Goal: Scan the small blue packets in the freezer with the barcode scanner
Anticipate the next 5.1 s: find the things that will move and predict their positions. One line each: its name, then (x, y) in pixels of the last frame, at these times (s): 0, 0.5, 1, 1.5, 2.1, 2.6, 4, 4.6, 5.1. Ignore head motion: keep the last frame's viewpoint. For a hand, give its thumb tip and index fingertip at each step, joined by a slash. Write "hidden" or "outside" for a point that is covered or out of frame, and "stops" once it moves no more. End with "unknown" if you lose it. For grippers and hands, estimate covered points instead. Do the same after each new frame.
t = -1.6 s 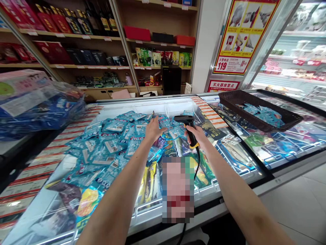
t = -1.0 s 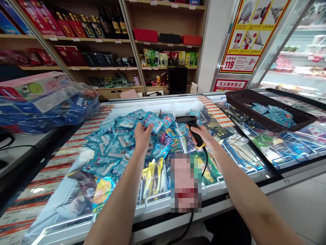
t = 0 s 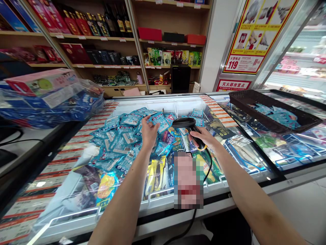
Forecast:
black and yellow barcode scanner: (190, 128) (195, 124) (203, 121) (205, 121) (206, 121) (207, 122) (203, 127) (201, 128) (207, 123)
small blue packet: hidden hidden hidden (185, 128) (182, 127) (172, 122) hidden (170, 121) (165, 121)
left hand: (160, 123)/(151, 117) (157, 124)/(149, 115) (158, 126)/(161, 120) (180, 129)/(180, 125) (184, 132)/(177, 128) (170, 125)/(165, 130) unknown
right hand: (191, 133)/(191, 135) (195, 127)/(195, 132) (202, 121)/(202, 126) (205, 120)/(203, 123) (205, 120)/(204, 125) (208, 123)/(203, 124) (205, 131)/(203, 133) (203, 134)/(203, 137) (207, 125)/(206, 131)

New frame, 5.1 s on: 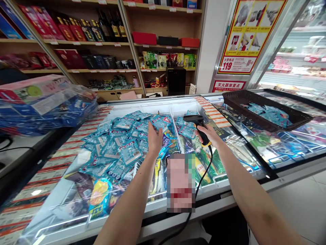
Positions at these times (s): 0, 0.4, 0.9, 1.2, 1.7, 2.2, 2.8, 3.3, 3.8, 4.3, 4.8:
black and yellow barcode scanner: (198, 125) (200, 125) (203, 124) (202, 124) (202, 124) (197, 126) (191, 130) (191, 129) (197, 126) (202, 124) (209, 119)
small blue packet: hidden hidden hidden (188, 132) (187, 132) (163, 125) (164, 125) (163, 125) (152, 126) hidden hidden
left hand: (162, 129)/(155, 122) (158, 131)/(155, 121) (162, 131)/(161, 123) (175, 131)/(174, 131) (186, 134)/(179, 130) (161, 126)/(156, 126) (160, 126)/(157, 129) (160, 126)/(157, 128) (148, 126)/(146, 123) (160, 131)/(160, 129) (184, 124)/(182, 117)
right hand: (198, 127)/(198, 133) (199, 126)/(199, 131) (200, 124)/(202, 129) (200, 124)/(200, 127) (200, 124)/(200, 129) (197, 130)/(196, 133) (193, 137)/(193, 138) (193, 135)/(193, 137) (196, 129)/(197, 135) (201, 124)/(200, 128) (207, 119)/(206, 122)

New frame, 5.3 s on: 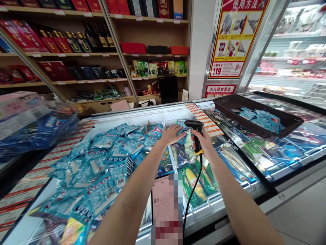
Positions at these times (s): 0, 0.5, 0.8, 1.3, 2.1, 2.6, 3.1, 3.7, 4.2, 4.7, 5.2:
black and yellow barcode scanner: (197, 131) (195, 135) (190, 138) (188, 138) (178, 142) (172, 147) (177, 144) (184, 142) stops
small blue packet: (180, 127) (171, 142) (165, 144) (166, 138) (150, 137) (149, 138) (142, 134) (146, 140) hidden hidden hidden
small blue packet: hidden (167, 163) (162, 167) (162, 167) (162, 167) (162, 167) (162, 167) (162, 167) (152, 149) (144, 146) (140, 145)
left hand: (185, 134)/(183, 127) (170, 150)/(172, 146) (163, 144)/(161, 140) (168, 142)/(161, 139) (151, 142)/(145, 140) (151, 143)/(146, 141) (142, 140)/(135, 136) (165, 166)/(167, 150) (157, 149)/(150, 142) (146, 146)/(137, 139) (141, 144)/(135, 137)
right hand: (193, 131)/(193, 134) (191, 135)/(192, 140) (187, 139)/(189, 144) (185, 139)/(187, 145) (178, 149)/(179, 152) (172, 157)/(175, 160) (177, 151)/(178, 153) (183, 143)/(183, 151) (181, 144)/(182, 149) stops

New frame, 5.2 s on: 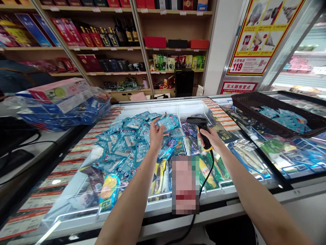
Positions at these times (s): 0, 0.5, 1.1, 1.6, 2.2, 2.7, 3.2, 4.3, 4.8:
black and yellow barcode scanner: (201, 127) (201, 127) (196, 130) (191, 130) (196, 128) (200, 126) (199, 126) (191, 129) (190, 129)
small blue packet: (168, 123) (163, 120) (158, 122) (157, 121) (156, 119) (156, 125) hidden hidden hidden
small blue packet: hidden hidden hidden hidden (176, 133) (176, 133) (172, 128) (166, 123) (165, 123)
left hand: (165, 125)/(160, 119) (162, 125)/(154, 125) (162, 125)/(156, 124) unknown
right hand: (201, 130)/(201, 134) (201, 130)/(201, 135) (196, 136)/(196, 139) (192, 136)/(193, 139) (196, 131)/(194, 133) (200, 128)/(196, 130) (200, 129)/(196, 130) (192, 134)/(191, 136) (190, 134)/(189, 136)

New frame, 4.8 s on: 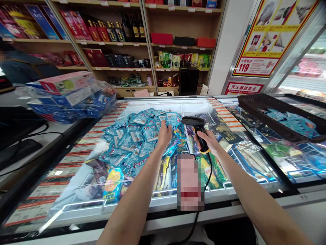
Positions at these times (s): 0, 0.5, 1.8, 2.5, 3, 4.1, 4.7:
black and yellow barcode scanner: (198, 127) (197, 125) (191, 125) (192, 126) (193, 125) (195, 128) (194, 123)
left hand: (171, 125)/(168, 120) (172, 126)/(168, 121) (172, 126)/(169, 121) (171, 125)/(166, 119) (171, 125)/(167, 120) (175, 126)/(174, 118) (183, 125)/(175, 107)
right hand: (198, 132)/(196, 134) (197, 128)/(196, 132) (191, 129)/(190, 131) (192, 130)/(190, 131) (193, 129)/(191, 132) (196, 126)/(199, 135) (196, 132)/(201, 111)

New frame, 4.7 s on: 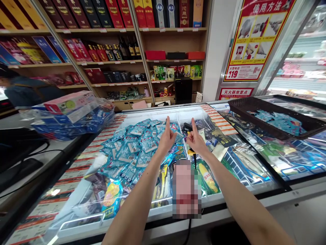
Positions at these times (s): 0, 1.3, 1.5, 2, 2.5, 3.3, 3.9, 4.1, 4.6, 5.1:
black and yellow barcode scanner: (187, 129) (187, 129) (189, 137) (190, 134) (178, 131) (152, 141) (154, 140) (155, 141) (156, 141) (160, 140)
small blue packet: hidden hidden hidden hidden hidden (173, 133) (183, 136) (189, 139) (188, 130) (189, 128)
left hand: (176, 134)/(167, 118) (136, 139)/(158, 156) (152, 172)/(152, 169) (163, 166)/(163, 158) (166, 157)/(158, 144) (157, 145)/(156, 142) (157, 141)/(159, 141) (157, 141)/(160, 142) (159, 142)/(161, 143) (164, 142)/(165, 144)
right hand: (188, 139)/(191, 120) (199, 124)/(190, 146) (193, 136)/(199, 145) (188, 146)/(193, 149) (176, 146)/(182, 140) (176, 137)/(175, 131) (180, 140)/(187, 134) (186, 134)/(191, 134) (190, 132)/(191, 134) (190, 132)/(193, 133)

